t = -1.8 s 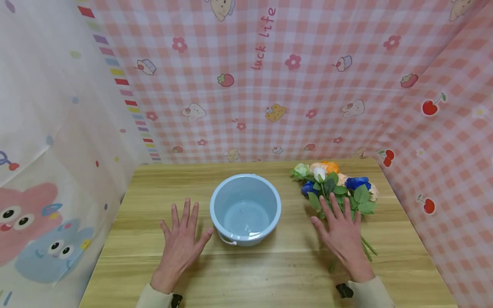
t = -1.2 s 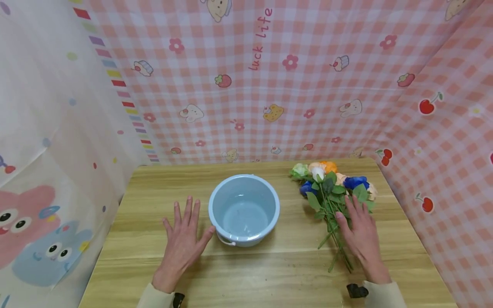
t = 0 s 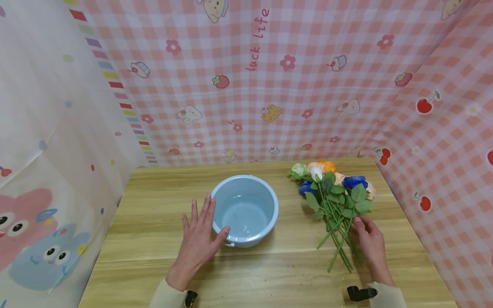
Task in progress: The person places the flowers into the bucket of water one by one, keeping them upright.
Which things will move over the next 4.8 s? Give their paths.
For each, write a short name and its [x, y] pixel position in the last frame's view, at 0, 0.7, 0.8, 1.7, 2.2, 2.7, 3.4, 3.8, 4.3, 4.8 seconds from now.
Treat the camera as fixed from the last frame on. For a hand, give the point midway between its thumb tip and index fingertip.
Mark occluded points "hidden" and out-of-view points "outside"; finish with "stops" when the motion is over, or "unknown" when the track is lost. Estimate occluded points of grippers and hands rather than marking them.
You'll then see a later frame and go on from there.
blue rose: [353, 198] [351, 200] [352, 200] [361, 189] [362, 182] [357, 175] [343, 166] [330, 155] [309, 148] [279, 146]
right hand: [351, 214] [343, 219] [343, 220] [353, 208] [353, 200] [346, 194] [332, 185] [318, 176] [299, 164] [274, 162]

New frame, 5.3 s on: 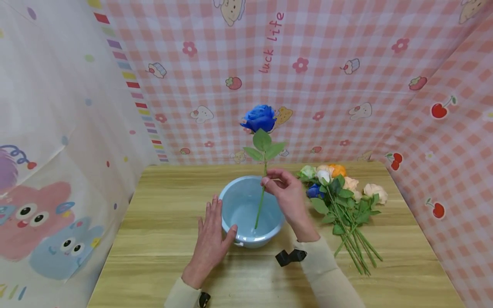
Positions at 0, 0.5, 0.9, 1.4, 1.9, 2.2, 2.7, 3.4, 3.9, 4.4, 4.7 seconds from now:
blue rose: [265, 161] [253, 170] [244, 178] [239, 186] stops
right hand: [263, 175] [254, 186] [247, 192] [242, 196] [242, 198] [243, 197] [253, 190] [300, 190] [323, 196] [335, 206] [338, 209]

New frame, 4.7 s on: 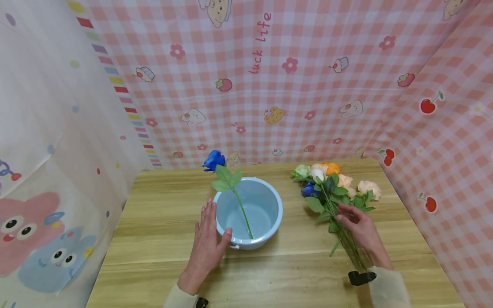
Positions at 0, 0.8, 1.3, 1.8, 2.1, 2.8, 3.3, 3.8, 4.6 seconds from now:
white rose: [327, 198] [327, 199] [327, 199] [332, 193] [333, 188] [325, 179] [317, 172] [304, 163] [287, 153]
right hand: [333, 207] [331, 214] [330, 214] [332, 209] [333, 204] [325, 193] [314, 184] [301, 178] [280, 173]

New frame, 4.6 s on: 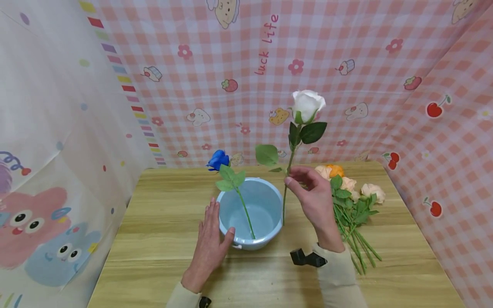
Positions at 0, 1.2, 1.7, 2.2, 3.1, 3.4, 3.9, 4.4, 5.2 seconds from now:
white rose: [293, 154] [257, 175] [249, 179] [244, 184] stops
right hand: [284, 174] [255, 190] [250, 195] [247, 197] [253, 186] [270, 182] [312, 188] [347, 198] [356, 218]

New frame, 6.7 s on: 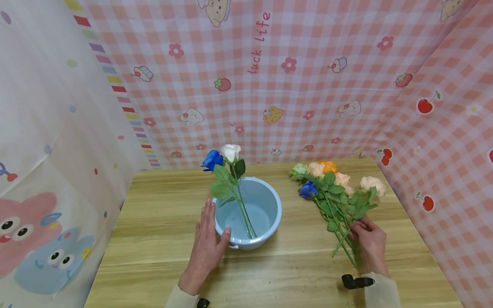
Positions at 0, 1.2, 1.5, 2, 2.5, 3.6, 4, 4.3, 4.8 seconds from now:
peach rose: [358, 210] [370, 194] [368, 188] [360, 180] [342, 173] [294, 161] [283, 159] [273, 166] [255, 178]
right hand: [348, 218] [356, 202] [354, 199] [344, 194] [329, 190] [287, 181] [277, 178] [269, 181] [255, 193]

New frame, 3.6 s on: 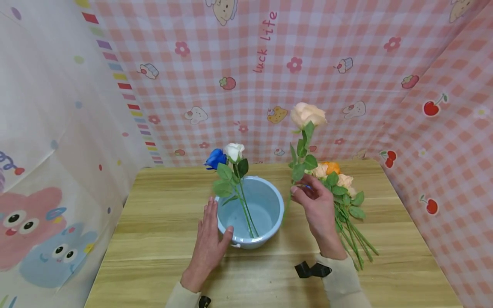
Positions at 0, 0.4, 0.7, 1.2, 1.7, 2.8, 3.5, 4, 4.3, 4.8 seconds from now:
peach rose: [299, 161] [287, 159] [277, 165] [258, 177] [255, 180] [248, 184] stops
right hand: [290, 181] [280, 178] [273, 181] [258, 193] [255, 195] [250, 194] [279, 186] [308, 187] [322, 190] [335, 195]

